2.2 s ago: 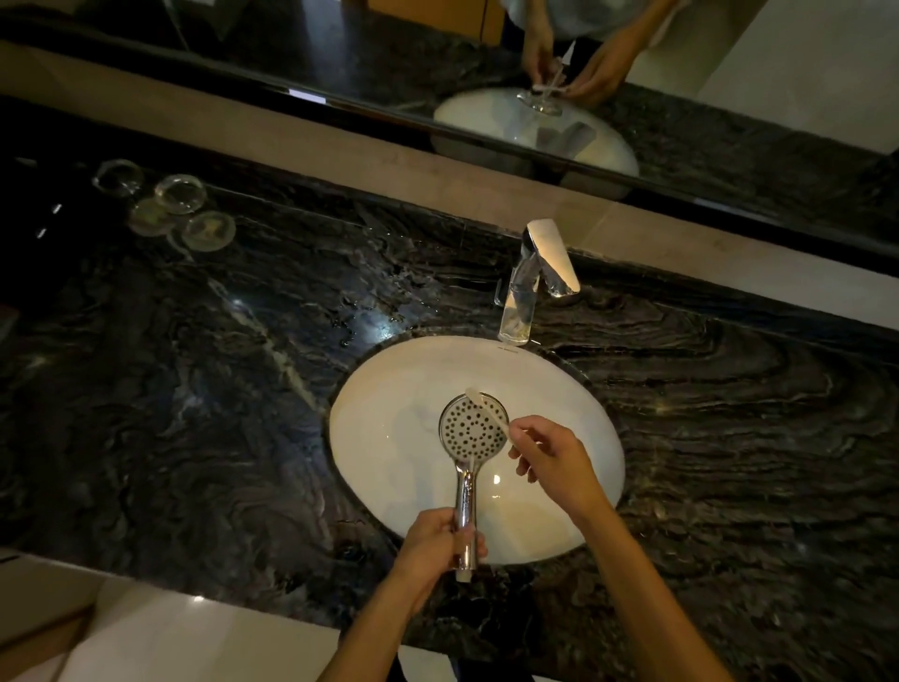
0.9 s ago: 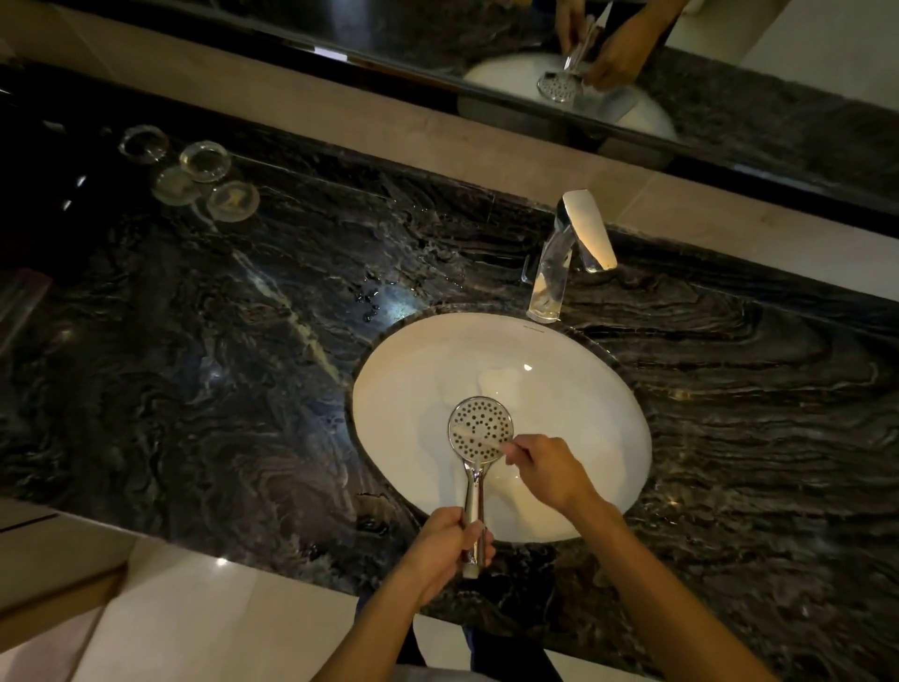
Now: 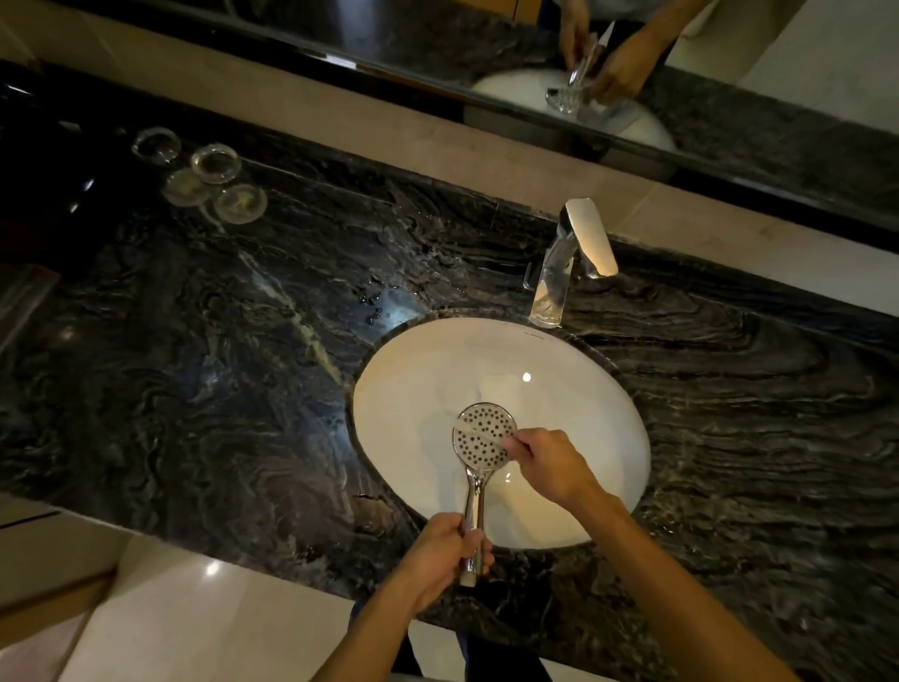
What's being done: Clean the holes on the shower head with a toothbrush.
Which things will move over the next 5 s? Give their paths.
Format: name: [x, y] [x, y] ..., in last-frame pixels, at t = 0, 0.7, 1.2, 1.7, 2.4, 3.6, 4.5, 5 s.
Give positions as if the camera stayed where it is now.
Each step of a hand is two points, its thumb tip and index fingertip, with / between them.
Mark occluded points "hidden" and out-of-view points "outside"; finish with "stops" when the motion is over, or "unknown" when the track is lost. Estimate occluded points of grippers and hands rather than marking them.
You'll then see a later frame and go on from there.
white toothbrush: [499, 440] [502, 451] [513, 450] [528, 431] [518, 467] [527, 467] [533, 468] [524, 463]
right hand: [506, 437]/[514, 457] [511, 443]/[518, 456] [521, 444]/[527, 454] [535, 431]/[545, 451] [527, 465]/[534, 485] [533, 468]/[540, 491] [542, 473]/[545, 495] [530, 465]/[535, 486]

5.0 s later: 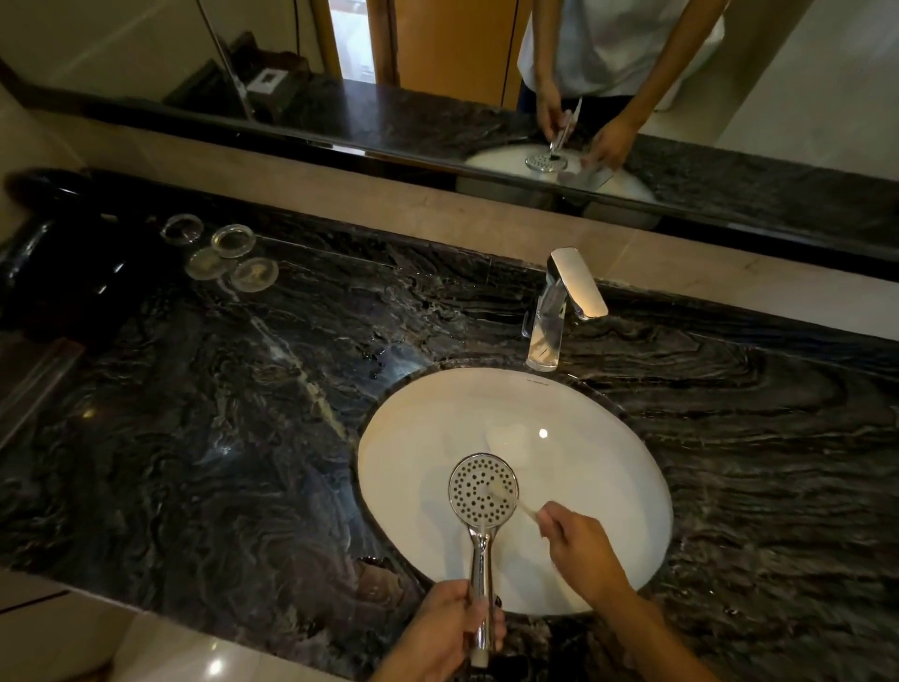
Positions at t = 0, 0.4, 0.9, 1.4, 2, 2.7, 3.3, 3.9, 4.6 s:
white toothbrush: [534, 515] [527, 494] [511, 507] [503, 512] [519, 469] [507, 514] [526, 476] [509, 506] [514, 483]
left hand: [488, 618]/[493, 623] [487, 617]/[495, 616] [488, 607]/[493, 604] [488, 598]/[495, 600] [491, 603]/[497, 603] [490, 601]/[491, 602] [487, 609]/[496, 606] [490, 614]/[498, 618] [489, 617]/[498, 623]
right hand: [540, 517]/[547, 540] [533, 495]/[540, 517] [517, 504]/[525, 519] [518, 507]/[519, 513] [526, 468]/[535, 483] [520, 510]/[523, 515] [539, 477]/[546, 490] [521, 505]/[527, 507] [528, 487]/[532, 484]

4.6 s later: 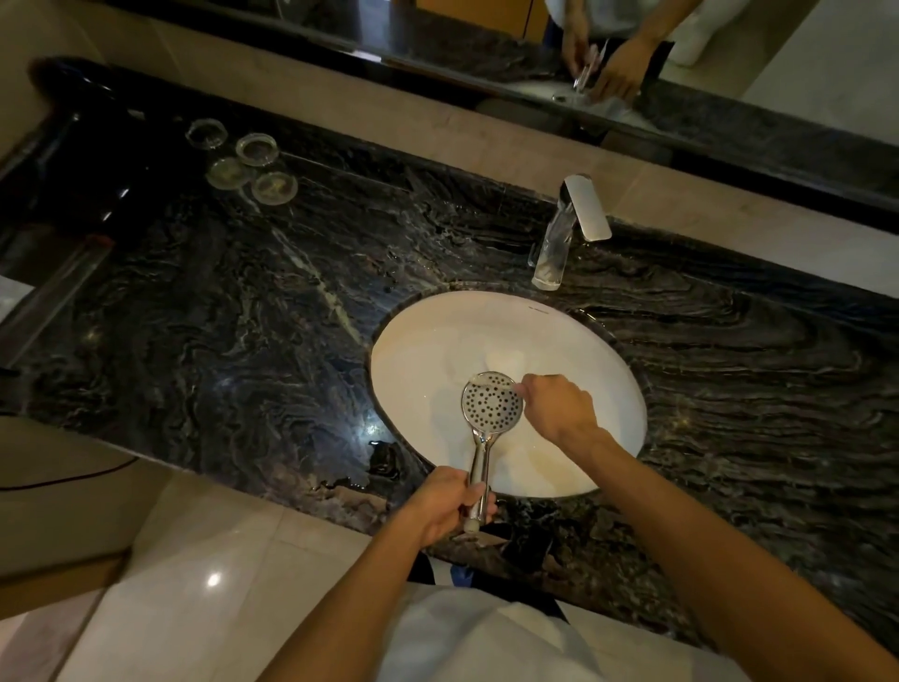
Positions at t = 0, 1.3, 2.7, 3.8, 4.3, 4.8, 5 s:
white toothbrush: [513, 387] [512, 423] [538, 388] [506, 414] [504, 421] [520, 428] [540, 396]
right hand: [525, 389]/[528, 389] [531, 420]/[525, 416] [549, 384]/[551, 398] [523, 417]/[518, 406] [523, 417]/[518, 411] [537, 426]/[534, 422] [552, 400]/[555, 408]

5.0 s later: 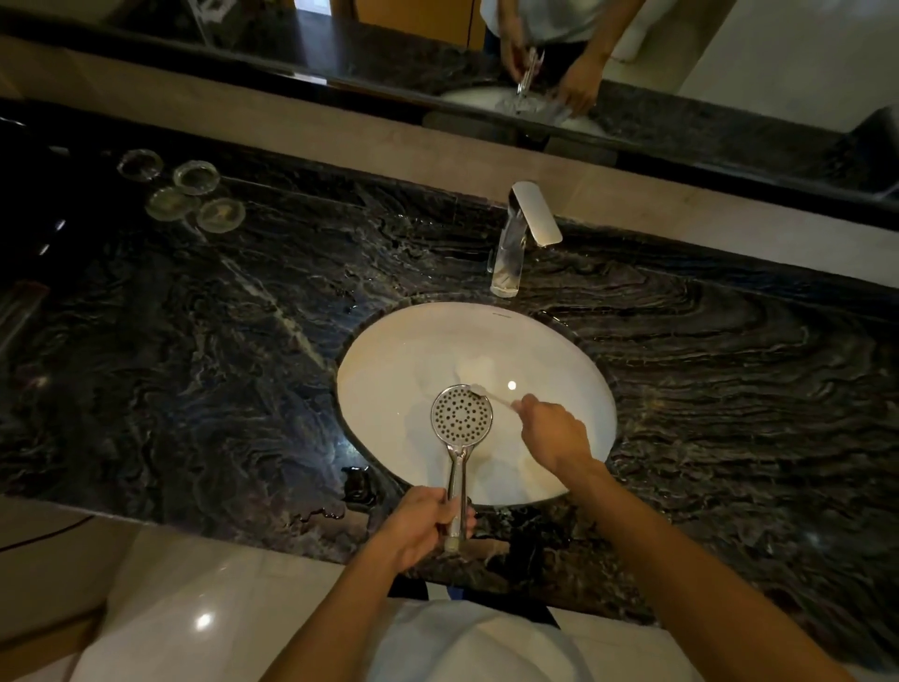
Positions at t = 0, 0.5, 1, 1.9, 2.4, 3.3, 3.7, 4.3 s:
chrome handheld shower head: [459, 447] [456, 445] [456, 444] [462, 447] [462, 446] [461, 445] [459, 446] [481, 407]
white toothbrush: [510, 402] [511, 416] [506, 419] [482, 435] [479, 446] [497, 395] [480, 442] [539, 393]
left hand: [461, 509]/[471, 512] [459, 504]/[469, 508] [458, 503]/[467, 504] [465, 503]/[471, 511] [462, 507]/[472, 509] [460, 508]/[471, 510] [460, 505]/[471, 512] [481, 466]/[492, 474]
right hand: [521, 405]/[526, 412] [525, 422]/[527, 426] [518, 422]/[520, 435] [505, 441]/[493, 434] [493, 448]/[489, 445] [512, 397]/[516, 405] [494, 446]/[500, 451] [536, 410]/[531, 417]

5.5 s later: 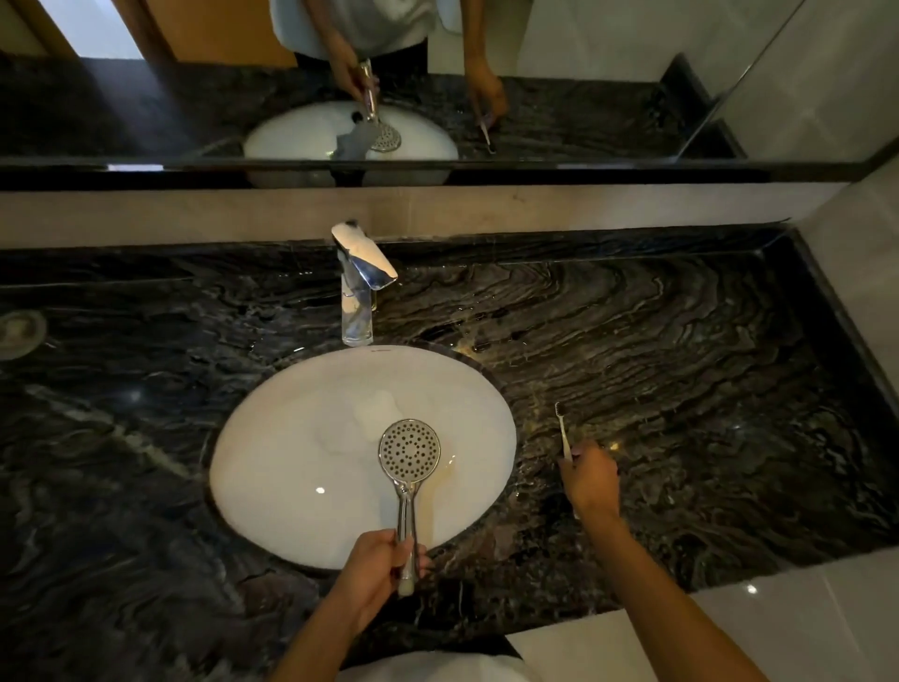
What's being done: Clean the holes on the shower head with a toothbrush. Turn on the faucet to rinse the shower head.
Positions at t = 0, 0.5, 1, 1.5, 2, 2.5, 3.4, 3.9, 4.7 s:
chrome handheld shower head: [407, 485] [365, 462] [360, 424] [366, 408] [363, 411] [358, 406] [358, 408] [363, 411] [360, 403]
white toothbrush: [566, 450] [546, 449] stops
left hand: [408, 552]/[419, 556] [376, 531]/[382, 530] [377, 478]/[385, 481] [381, 463]/[389, 466] [375, 464]/[385, 466] [368, 457]/[379, 455] [368, 456]/[379, 453] [380, 462]/[383, 457] [375, 452]/[379, 442]
right hand: [563, 461]/[574, 461] [446, 328]/[443, 341] [380, 265]/[365, 283] [371, 242]/[366, 263] [398, 276]/[373, 313] [362, 412]/[365, 417] [358, 423]/[349, 417] [361, 430]/[354, 419] [354, 417]/[349, 406]

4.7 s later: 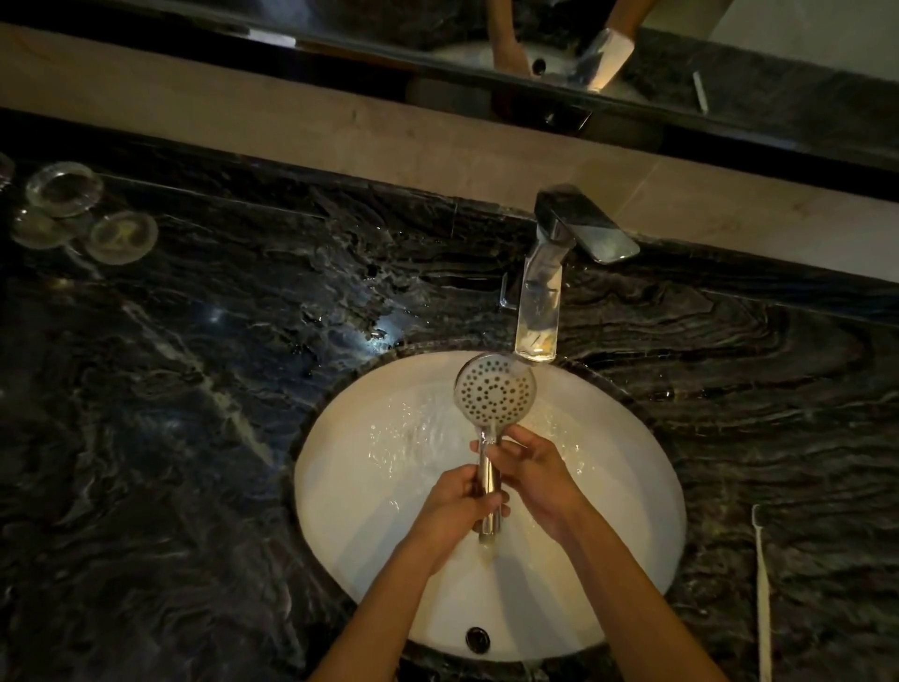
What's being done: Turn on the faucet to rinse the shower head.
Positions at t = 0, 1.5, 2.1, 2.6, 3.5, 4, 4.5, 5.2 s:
chrome handheld shower head: [492, 429] [499, 419] [496, 422] [499, 434] [487, 439] [499, 424] [492, 446] [535, 461]
chrome faucet lever: [587, 225] [587, 225] [587, 225] [587, 225] [587, 225] [597, 226] [638, 229] [638, 229]
left hand: [497, 499]/[503, 485] [506, 489]/[515, 478] [503, 493]/[509, 478] [505, 507]/[514, 497] [486, 510]/[497, 505] [500, 498]/[507, 494] [488, 538]/[499, 535] [513, 567]/[516, 561]
right hand: [485, 447]/[479, 430] [500, 438]/[489, 417] [497, 443]/[486, 421] [496, 454]/[486, 438] [508, 468]/[506, 447] [628, 234]/[583, 286] [581, 358]/[566, 381] [519, 492]/[506, 473]

